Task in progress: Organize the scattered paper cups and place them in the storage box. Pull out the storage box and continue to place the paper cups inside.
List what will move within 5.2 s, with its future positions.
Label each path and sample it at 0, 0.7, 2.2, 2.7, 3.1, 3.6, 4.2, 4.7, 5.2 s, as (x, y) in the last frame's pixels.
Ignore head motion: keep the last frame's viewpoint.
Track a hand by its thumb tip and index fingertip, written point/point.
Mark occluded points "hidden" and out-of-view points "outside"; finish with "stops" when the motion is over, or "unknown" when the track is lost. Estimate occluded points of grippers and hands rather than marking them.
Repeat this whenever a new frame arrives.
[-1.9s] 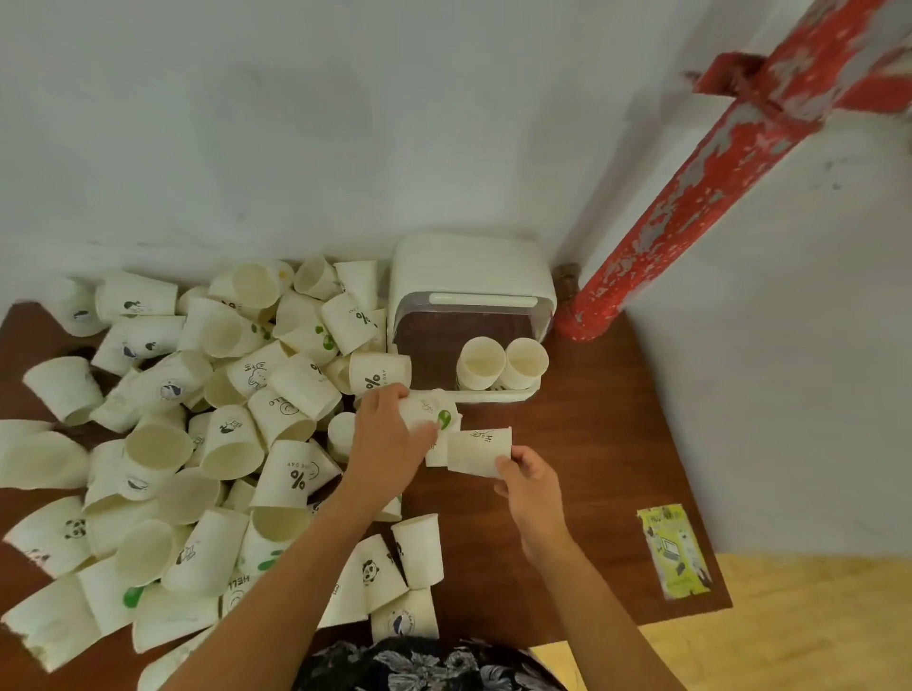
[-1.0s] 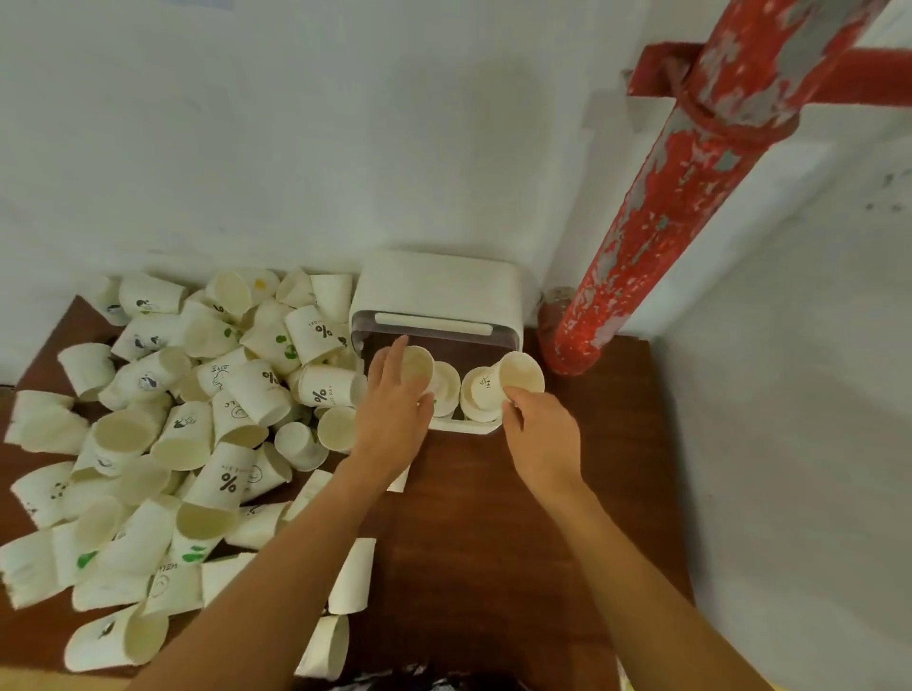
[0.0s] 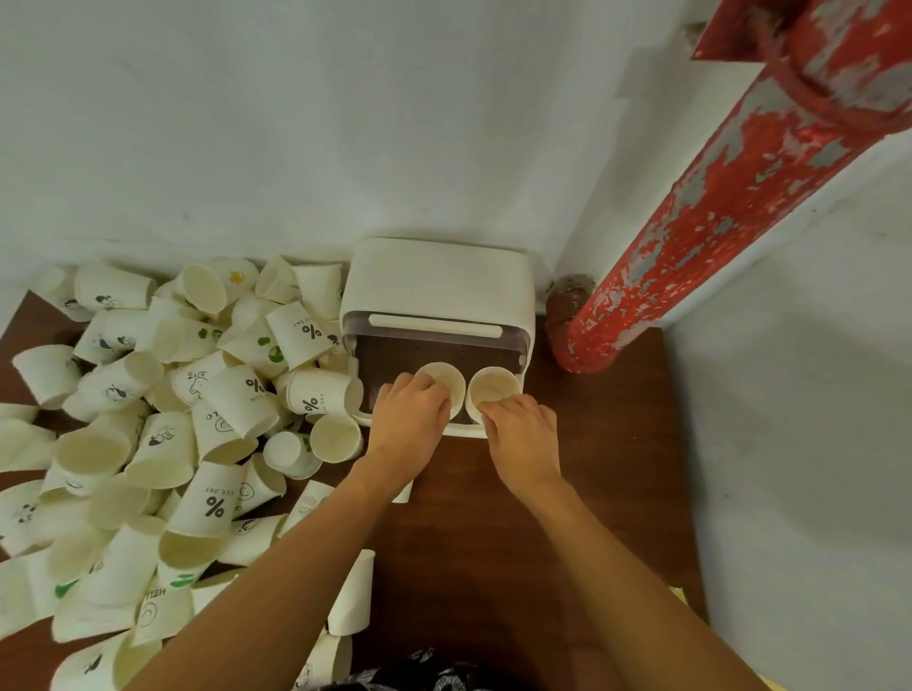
stack of paper cups: (442, 395) (442, 395) (442, 395) (442, 395) (442, 395) (442, 391) (442, 363) (440, 354) (438, 356)
stack of paper cups with green print: (492, 398) (492, 398) (492, 398) (492, 398) (492, 398) (493, 395) (485, 362) stops
white printed paper cup: hidden (278, 456) (401, 429) (436, 391) (438, 390) hidden hidden hidden hidden
paper cup with black doodle: (403, 492) (398, 469) (516, 385) (492, 392) (493, 390) hidden hidden hidden hidden
left hand: (445, 397)/(447, 391) (288, 477)/(288, 463) (403, 421)/(384, 373) (448, 414)/(433, 352) (420, 412)/(418, 385) (432, 422)/(441, 404) (433, 365)/(442, 352) (427, 377)/(434, 368) (323, 453)/(330, 432)
right hand: (492, 416)/(480, 409) (397, 503)/(384, 475) (507, 427)/(508, 409) (501, 422)/(496, 400) (486, 427)/(480, 408) (483, 430)/(480, 410) (484, 376)/(482, 365) (488, 393)/(491, 363) (399, 475)/(390, 459)

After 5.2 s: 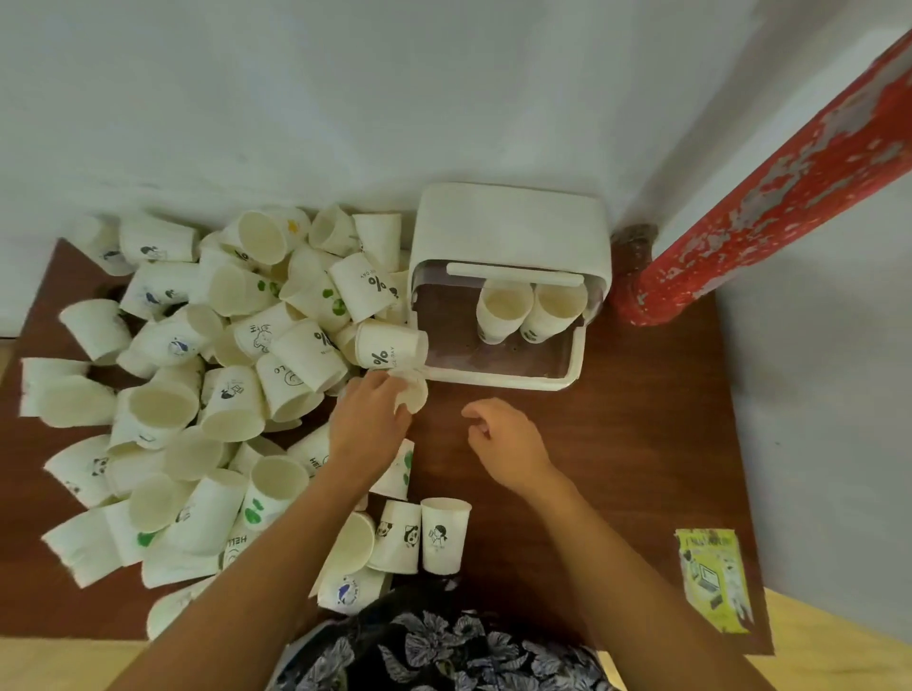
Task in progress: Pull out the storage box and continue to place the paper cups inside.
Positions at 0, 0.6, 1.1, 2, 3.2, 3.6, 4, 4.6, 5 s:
paper cup with cartoon girl: (443, 534) (445, 527) (446, 511) (515, 343) (454, 342) (454, 342) (454, 342) hidden hidden
white paper cup: (349, 546) (341, 533) (334, 523) (447, 335) hidden hidden hidden hidden hidden
paper cup with percent sign: (390, 346) (390, 346) (390, 346) (390, 346) (405, 340) (392, 356) (406, 359) (448, 316) (452, 323)
paper cup with green dots: (396, 469) (396, 469) (396, 469) (396, 469) (396, 469) (417, 477) (444, 467) (519, 312) (506, 299)
left hand: (401, 404)/(404, 384) (381, 528)/(379, 497) (355, 528)/(355, 531) (454, 355)/(460, 346) (378, 339)/(377, 329) (376, 359)/(382, 341) (398, 363)/(406, 349) (451, 344)/(463, 336) (456, 345)/(467, 337)
right hand: (475, 425)/(462, 411) (443, 516)/(449, 515) (454, 515)/(459, 523) (508, 365)/(502, 357) (446, 420)/(429, 417) (442, 479)/(411, 448) (451, 481)/(445, 429) (528, 343)/(527, 333) (516, 331)/(516, 321)

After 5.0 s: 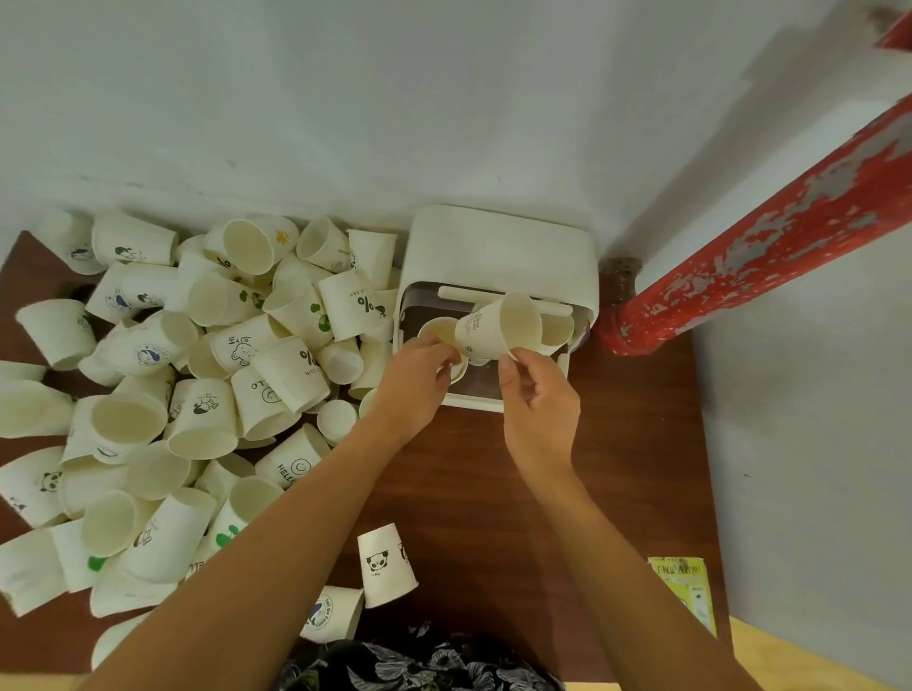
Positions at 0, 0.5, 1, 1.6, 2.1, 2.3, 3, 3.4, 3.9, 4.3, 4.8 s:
paper cup with green dots: (499, 328) (442, 355) (435, 362) (435, 362) (435, 362) (435, 362) (435, 362) hidden hidden hidden hidden
paper cup with panda print: (385, 564) (385, 564) (385, 564) (410, 482) (428, 455) (421, 456) (446, 386) (443, 351) stops
paper cup with green dots: hidden hidden hidden hidden (352, 480) (356, 486) (433, 486) (433, 486) (558, 576) (541, 526) (487, 385)
paper cup with dark logo: (388, 413) (388, 413) (388, 413) (388, 413) (388, 413) (388, 413) (383, 421) (390, 414) (407, 423) (447, 459) (411, 390)
left hand: (444, 368)/(455, 361) (381, 388)/(386, 380) (351, 458)/(358, 426) (339, 450)/(346, 405) (353, 484)/(349, 438) (359, 481)/(349, 451) (386, 424)/(383, 428) (394, 424)/(394, 410) (417, 451)/(426, 435) (454, 474)/(459, 460) (413, 411)/(414, 398)
right hand: (507, 360)/(507, 349) (455, 390)/(459, 357) (390, 553)/(377, 504) (412, 503)/(437, 465) (443, 471)/(452, 432) (438, 490)/(428, 463) (450, 408)/(448, 394) (457, 374)/(454, 353) (526, 563)/(540, 493) (553, 510)/(545, 491) (515, 385)/(502, 384)

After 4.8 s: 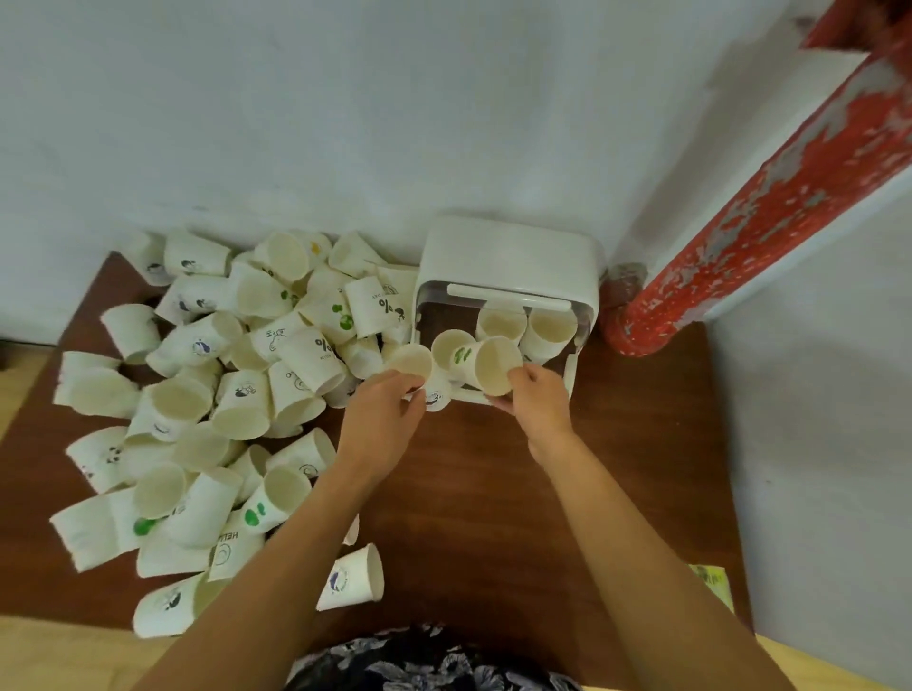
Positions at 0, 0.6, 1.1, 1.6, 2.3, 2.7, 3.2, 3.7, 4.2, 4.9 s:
paper cup with green dots: (484, 365) (451, 344) hidden hidden hidden hidden hidden hidden hidden hidden
paper cup with dark logo: (419, 375) (426, 323) (447, 343) (453, 347) (446, 354) (446, 354) (446, 354) hidden hidden hidden
paper cup with blue whale logo: (351, 577) (351, 577) (351, 577) (351, 577) (358, 571) (389, 537) (468, 379) (468, 360) hidden hidden
white printed paper cup: hidden hidden hidden hidden (295, 501) (283, 494) (349, 382) (405, 325) (446, 339) (450, 349)
left hand: (419, 389)/(421, 380) (427, 343)/(430, 337) (458, 358)/(457, 359) (458, 362)/(460, 362) (295, 509)/(301, 483) (263, 507)/(284, 484) (332, 401)/(337, 393) (398, 340)/(400, 337) (440, 357)/(447, 356) (316, 464)/(325, 454)
right hand: (514, 371)/(502, 370) (484, 364)/(476, 361) (481, 385)/(472, 381) (484, 405)/(475, 397) (349, 573)/(370, 586) (383, 539)/(388, 547) (454, 390)/(450, 396) (452, 377)/(443, 372) (488, 385)/(480, 372) (367, 521)/(354, 505)

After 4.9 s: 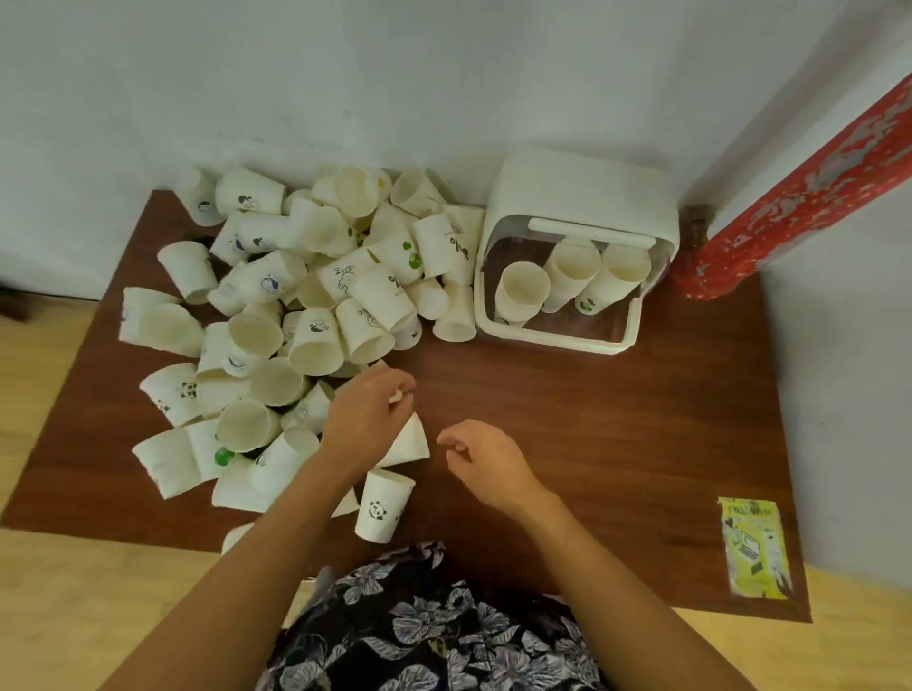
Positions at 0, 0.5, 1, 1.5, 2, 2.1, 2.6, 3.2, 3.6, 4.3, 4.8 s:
paper cup with panda print: (383, 504) (378, 505) (381, 486) (386, 498) (393, 498) (391, 486) (457, 393) (535, 281) (524, 295) hidden hidden
paper cup with dark and green cartoon: (238, 537) (270, 555) (278, 543) (283, 528) (293, 534) (300, 521) (355, 374) (468, 254) (511, 243) (522, 277) (521, 288)
left hand: (408, 395)/(414, 387) (286, 555)/(251, 522) (270, 575)/(271, 513) (284, 555)/(274, 502) (310, 565)/(292, 496) (320, 536)/(298, 489) (354, 382)/(357, 381) (464, 276)/(468, 272) (512, 264)/(515, 259) (532, 286)/(531, 293) (494, 336)/(500, 325)
right hand: (452, 451)/(436, 438) (407, 532)/(381, 512) (397, 532)/(354, 498) (398, 518)/(371, 480) (397, 501)/(396, 473) (398, 491)/(394, 466) (458, 397)/(457, 379) (533, 288)/(523, 290) (526, 302)/(519, 299) (564, 306)/(556, 302) (510, 410)/(498, 402)

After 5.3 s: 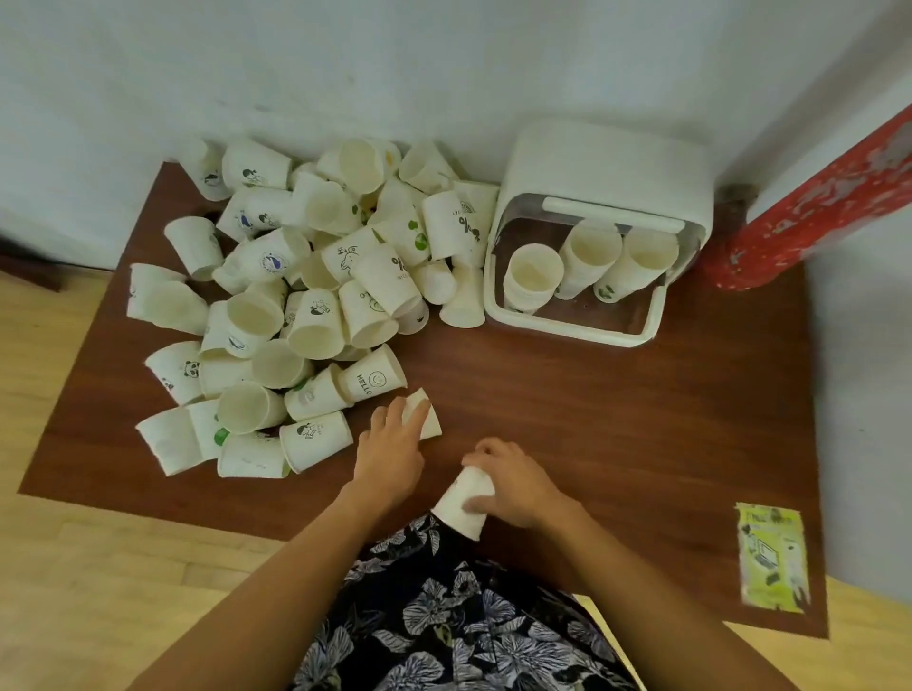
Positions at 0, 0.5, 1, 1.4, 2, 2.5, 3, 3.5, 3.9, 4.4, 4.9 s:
paper cup with HELLO smiley: (465, 502) (474, 491) (502, 396) (555, 273) (526, 283) hidden hidden hidden hidden hidden hidden
paper cup with blue logo: (420, 416) (424, 445) (445, 401) (475, 306) (513, 247) (526, 272) (528, 271) (528, 271) (528, 271) hidden hidden
paper cup with HELLO smiley: (372, 375) (372, 375) (372, 375) (372, 375) (372, 375) (372, 375) (372, 375) (371, 374) (376, 372) (507, 275) (532, 270)
paper cup with faint green print: (316, 393) (316, 393) (316, 393) (316, 393) (316, 393) (316, 393) (316, 393) (332, 388) (337, 388) (403, 336) (454, 248)
left hand: (410, 451)/(424, 400) (421, 448)/(421, 432) (448, 411)/(449, 406) (473, 325)/(474, 315) (519, 259)/(518, 255) (535, 277)/(532, 289) (472, 289)/(474, 284) (338, 393)/(344, 365) (324, 380)/(340, 377) (384, 328)/(385, 328) (446, 267)/(451, 265)
right hand: (466, 502)/(464, 459) (481, 513)/(469, 465) (489, 431)/(504, 432) (549, 304)/(549, 305) (526, 303)/(533, 278) (575, 312)/(568, 301) (520, 326)/(510, 316) (401, 369)/(404, 365) (393, 381)/(400, 394) (510, 297)/(517, 284) (531, 280)/(526, 290)

